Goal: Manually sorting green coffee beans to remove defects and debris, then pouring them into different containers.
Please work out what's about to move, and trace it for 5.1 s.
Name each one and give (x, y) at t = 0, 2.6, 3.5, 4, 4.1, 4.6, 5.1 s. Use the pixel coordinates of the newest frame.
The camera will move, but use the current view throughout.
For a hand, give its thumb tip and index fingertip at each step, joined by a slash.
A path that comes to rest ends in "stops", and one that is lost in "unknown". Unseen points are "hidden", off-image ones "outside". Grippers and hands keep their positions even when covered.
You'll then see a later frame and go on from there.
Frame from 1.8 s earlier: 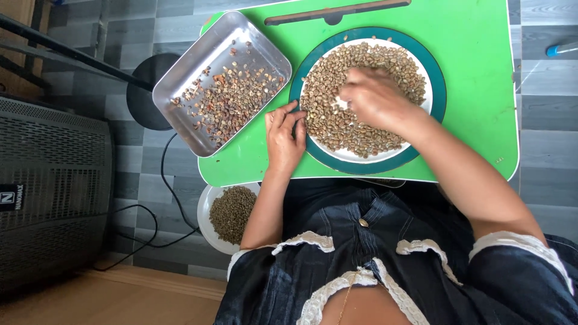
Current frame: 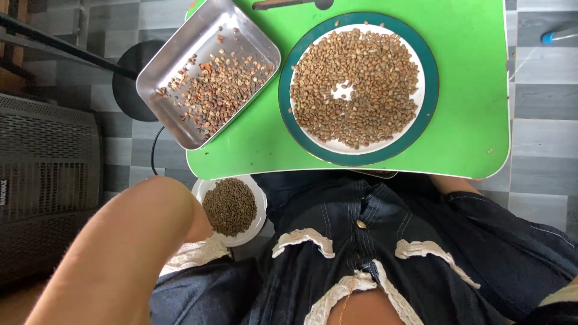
pile of pale green coffee beans: (355, 88) (355, 88) (352, 95) stops

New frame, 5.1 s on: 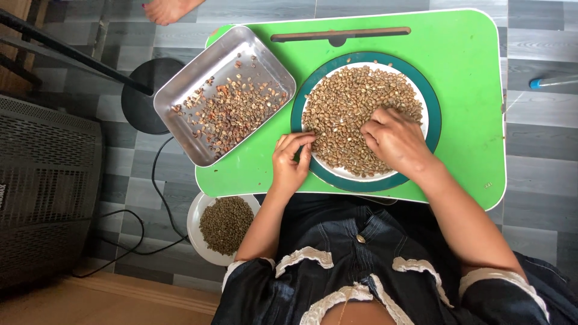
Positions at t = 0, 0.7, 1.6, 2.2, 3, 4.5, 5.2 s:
left hand: (310, 143)/(317, 139) (309, 141)/(317, 138) (250, 171)/(253, 159) (229, 128)/(227, 128) (300, 146)/(304, 138) (301, 149)/(288, 121) (303, 149)/(300, 128)
right hand: (368, 133)/(371, 134) (315, 90)/(301, 85) (428, 131)/(421, 123) (419, 121)/(410, 108) (356, 112)/(340, 114) (388, 112)/(380, 115) (417, 88)/(398, 67)

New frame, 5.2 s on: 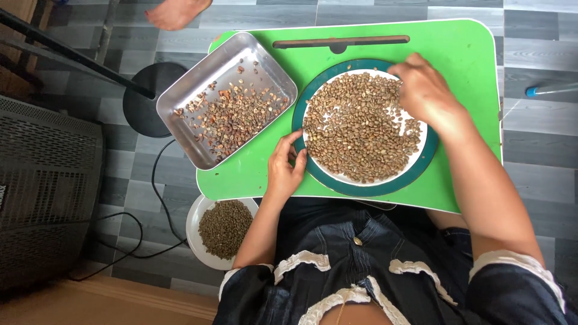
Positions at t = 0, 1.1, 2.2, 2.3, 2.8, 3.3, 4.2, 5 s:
left hand: (303, 152)/(301, 132) (304, 151)/(308, 141) (306, 151)/(309, 143) (305, 152)/(309, 142) (306, 152)/(310, 143) (304, 151)/(308, 143) (336, 151)/(342, 129) (337, 137)/(343, 131)
right hand: (414, 93)/(395, 72) (404, 136)/(383, 134) (394, 141)/(373, 139) (387, 143)/(365, 142) (366, 139)/(366, 140) (294, 102)/(289, 107) (402, 133)/(392, 118) (405, 136)/(396, 128)

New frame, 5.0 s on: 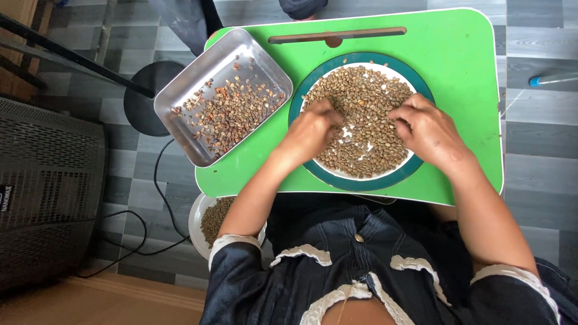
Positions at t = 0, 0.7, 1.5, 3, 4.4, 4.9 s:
left hand: (333, 131)/(339, 124) (351, 109)/(352, 112) (275, 91)/(269, 88) (336, 139)/(339, 135) (327, 129)/(327, 129) (321, 131)/(324, 118)
right hand: (401, 129)/(393, 121) (387, 124)/(375, 119) (403, 109)/(390, 106) (407, 107)/(396, 103) (407, 106)/(396, 104) (415, 104)/(406, 98)

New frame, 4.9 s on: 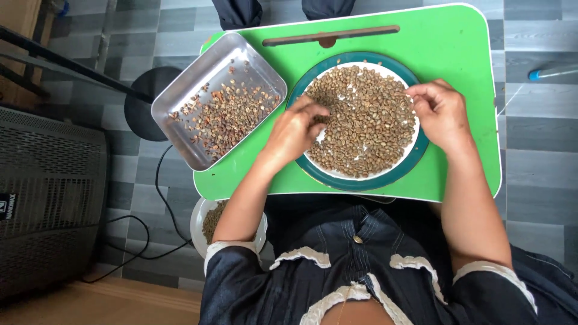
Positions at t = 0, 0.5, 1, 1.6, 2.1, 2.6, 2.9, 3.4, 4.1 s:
left hand: (321, 130)/(325, 117) (341, 118)/(345, 116) (364, 108)/(378, 104) (383, 133)/(391, 116) (351, 101)/(357, 100) (355, 111)/(357, 114) (349, 110)/(351, 105) (301, 101)/(310, 96) (366, 78)/(365, 80)

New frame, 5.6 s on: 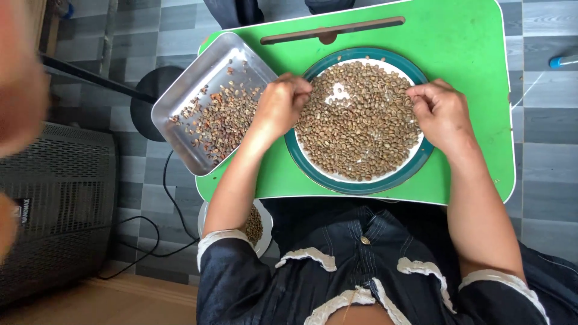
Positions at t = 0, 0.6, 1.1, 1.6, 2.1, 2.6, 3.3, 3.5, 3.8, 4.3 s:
left hand: (301, 99)/(308, 92) (336, 126)/(344, 119) (339, 95)/(348, 100) (351, 105)/(358, 108) (346, 116)/(355, 121) (320, 102)/(324, 99) (289, 110)/(293, 106) (305, 108)/(312, 98) (311, 92)/(316, 85) (343, 69)/(343, 79)

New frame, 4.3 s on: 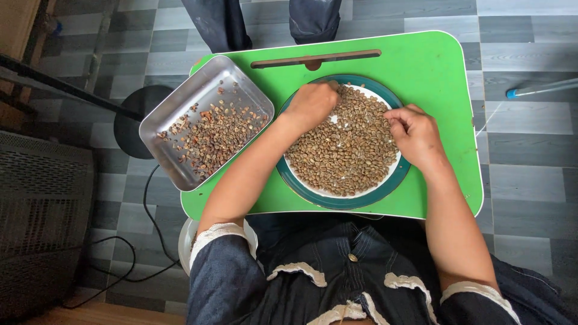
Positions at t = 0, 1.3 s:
left hand: (329, 96)/(329, 105) (327, 112)/(331, 112)

